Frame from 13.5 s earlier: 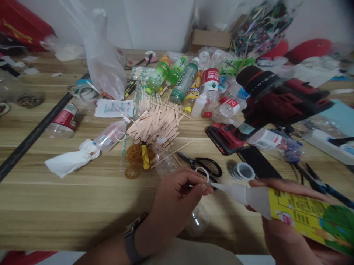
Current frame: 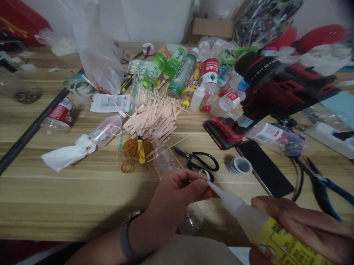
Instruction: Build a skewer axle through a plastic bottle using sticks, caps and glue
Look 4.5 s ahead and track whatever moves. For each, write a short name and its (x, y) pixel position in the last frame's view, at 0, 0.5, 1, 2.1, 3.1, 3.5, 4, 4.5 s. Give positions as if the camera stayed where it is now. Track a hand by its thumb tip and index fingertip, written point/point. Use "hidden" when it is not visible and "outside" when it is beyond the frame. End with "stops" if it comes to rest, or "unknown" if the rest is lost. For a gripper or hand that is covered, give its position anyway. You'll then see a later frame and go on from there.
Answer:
glue bottle with yellow label: hidden (291, 230) (310, 207) (206, 137) (202, 136) stops
small white plastic ring: (204, 176) (204, 177) (205, 176) (194, 171) (197, 174) (199, 175) stops
spool of thread: (240, 166) (240, 166) (240, 166) (240, 166) (240, 166) (239, 165) (256, 170) (267, 170)
left hand: (220, 182)/(208, 186) (221, 181)/(210, 187) (217, 177)/(208, 183) (200, 174)/(194, 179) (209, 179)/(201, 182) (206, 176)/(199, 182) (204, 177)/(197, 183) (209, 181)/(198, 186)

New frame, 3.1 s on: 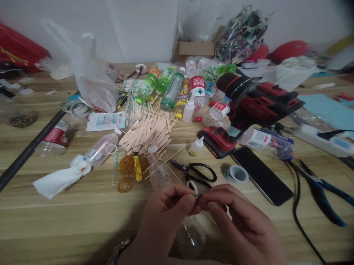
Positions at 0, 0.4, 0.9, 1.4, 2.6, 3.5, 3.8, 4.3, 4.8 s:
spool of thread: (237, 175) (234, 174) (250, 179) (259, 179) (235, 173) (235, 173) (235, 173) (235, 173) (275, 179)
right hand: (210, 201)/(203, 203) (226, 176)/(232, 163) (268, 165)/(241, 168) (242, 182)/(265, 174) (213, 206)/(206, 208) (201, 206)/(199, 203) (202, 201)/(199, 204) (215, 192)/(216, 194) (257, 176)/(266, 167)

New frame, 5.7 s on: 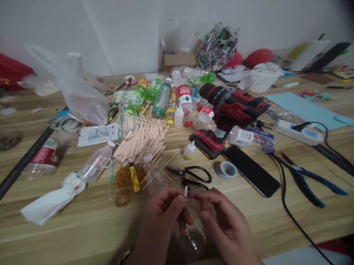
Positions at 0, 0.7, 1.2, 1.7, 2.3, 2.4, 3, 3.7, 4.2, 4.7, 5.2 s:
small white plastic ring: (186, 192) (187, 193) (191, 199) (191, 203) (192, 201) (188, 201) (188, 202) (189, 199) (190, 200) (192, 201) (194, 206)
left hand: (189, 193)/(190, 198) (186, 199)/(190, 205) (185, 208)/(189, 212) (187, 210)/(189, 217) (188, 208)/(187, 214) (186, 204)/(185, 210) (186, 205)/(185, 211) (190, 205)/(189, 209) (191, 205)/(188, 210) (189, 204)/(190, 210) (192, 213)/(192, 218)
right hand: (199, 206)/(193, 196) (196, 202)/(193, 206) (190, 200)/(193, 207) (192, 203)/(192, 211) (195, 205)/(196, 213) (196, 204)/(196, 211) (195, 200)/(196, 208) (200, 196)/(198, 201) (212, 204)/(206, 202) (202, 212)/(195, 211) (203, 196)/(196, 187)

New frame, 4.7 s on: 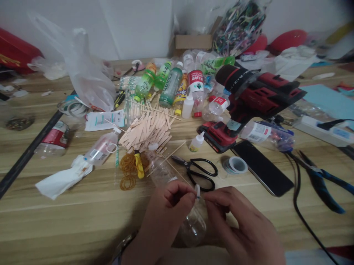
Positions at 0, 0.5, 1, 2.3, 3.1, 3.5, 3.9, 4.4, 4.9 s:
small white plastic ring: (197, 192) (200, 197) (201, 207) (196, 230) (141, 234) (146, 237) (152, 241) (155, 229) hidden
clear plastic bottle with red and white label: (175, 193) (175, 193) (175, 193) (170, 194) (135, 209) (139, 201) (144, 200) (152, 197) (152, 192)
skewer with white cap and crossed sticks: (178, 172) (178, 172) (178, 172) (178, 172) (179, 162) (161, 90) hidden hidden hidden
left hand: (195, 195)/(195, 200) (197, 204)/(197, 208) (198, 211)/(203, 211) (177, 180)/(150, 161) (142, 210)/(141, 174) (141, 263)/(137, 172) (140, 248)/(141, 177) (143, 248)/(148, 179) outside/(152, 172)
right hand: (208, 204)/(201, 202) (210, 188)/(203, 179) (198, 197)/(192, 202) (196, 220)/(189, 227) (185, 161)/(186, 170) (176, 134)/(174, 137) unknown

